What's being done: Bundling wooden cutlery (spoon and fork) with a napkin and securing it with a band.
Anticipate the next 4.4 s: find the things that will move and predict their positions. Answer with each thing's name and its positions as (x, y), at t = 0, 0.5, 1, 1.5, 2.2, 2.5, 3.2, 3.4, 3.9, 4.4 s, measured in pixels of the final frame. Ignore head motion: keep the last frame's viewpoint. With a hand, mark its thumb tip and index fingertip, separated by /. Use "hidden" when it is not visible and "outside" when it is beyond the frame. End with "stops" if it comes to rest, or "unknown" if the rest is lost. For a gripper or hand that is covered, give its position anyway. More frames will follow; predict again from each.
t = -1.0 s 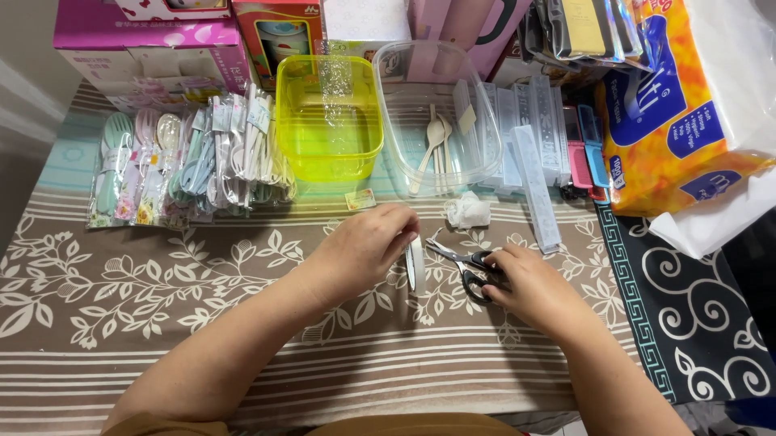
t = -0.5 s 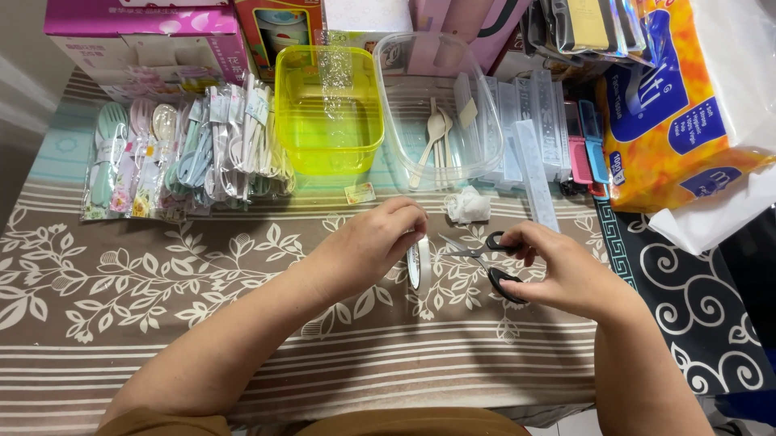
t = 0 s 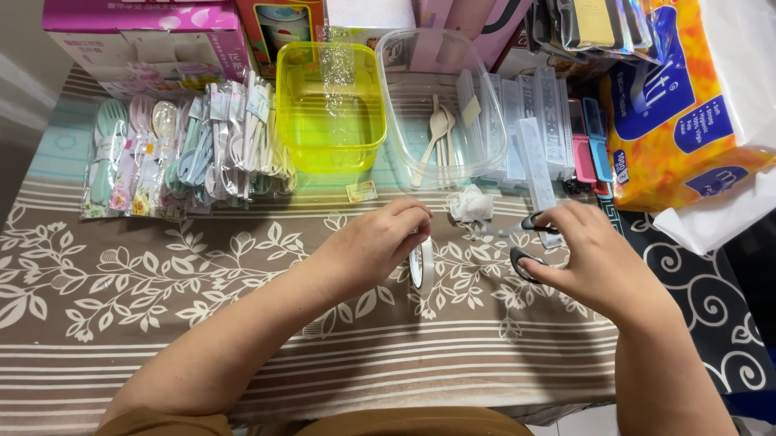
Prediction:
black-handled scissors: (517, 240) (482, 258) (463, 256) (487, 250) (485, 264) stops
roll of tape: (422, 263) (418, 264) (414, 267) (427, 254) (458, 265) stops
cutlery set in clear wrapper: hidden hidden hidden hidden (390, 247) (390, 244) (389, 239) (389, 238) (394, 207) (403, 206)
left hand: (426, 234)/(424, 229) (425, 236)/(420, 235) (422, 242)/(419, 239) (417, 222)/(420, 215) (436, 282)/(417, 290) (429, 264)/(423, 268) (434, 257)/(427, 244) (401, 253)/(381, 225) (389, 216)/(404, 182) (411, 199)/(402, 165)
right hand: (528, 264)/(541, 228) (503, 281)/(500, 242) (486, 277)/(490, 244) (503, 264)/(510, 245) (464, 266)/(454, 255) (438, 258)/(436, 260) (442, 250)/(441, 256) (488, 202)/(480, 208) (470, 189)/(488, 120) (419, 196)/(436, 134)

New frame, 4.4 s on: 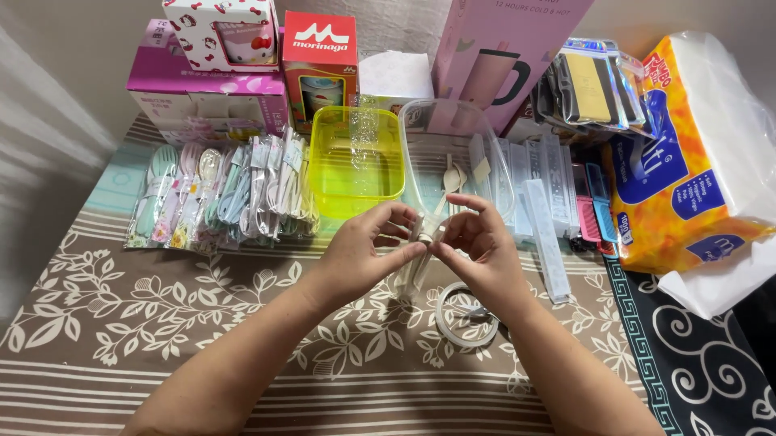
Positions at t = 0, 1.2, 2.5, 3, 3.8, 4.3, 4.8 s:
left hand: (426, 251)/(420, 220) (424, 242)/(425, 228) (413, 236)/(425, 241) (408, 237)/(423, 240) (419, 236)/(416, 223) (427, 246)/(424, 232) (437, 252)/(437, 239)
right hand: (433, 248)/(451, 196) (448, 244)/(466, 196) (451, 243)/(489, 221) (444, 240)/(477, 197) (448, 245)/(441, 234) (439, 241)/(434, 240) (434, 241)/(440, 246)

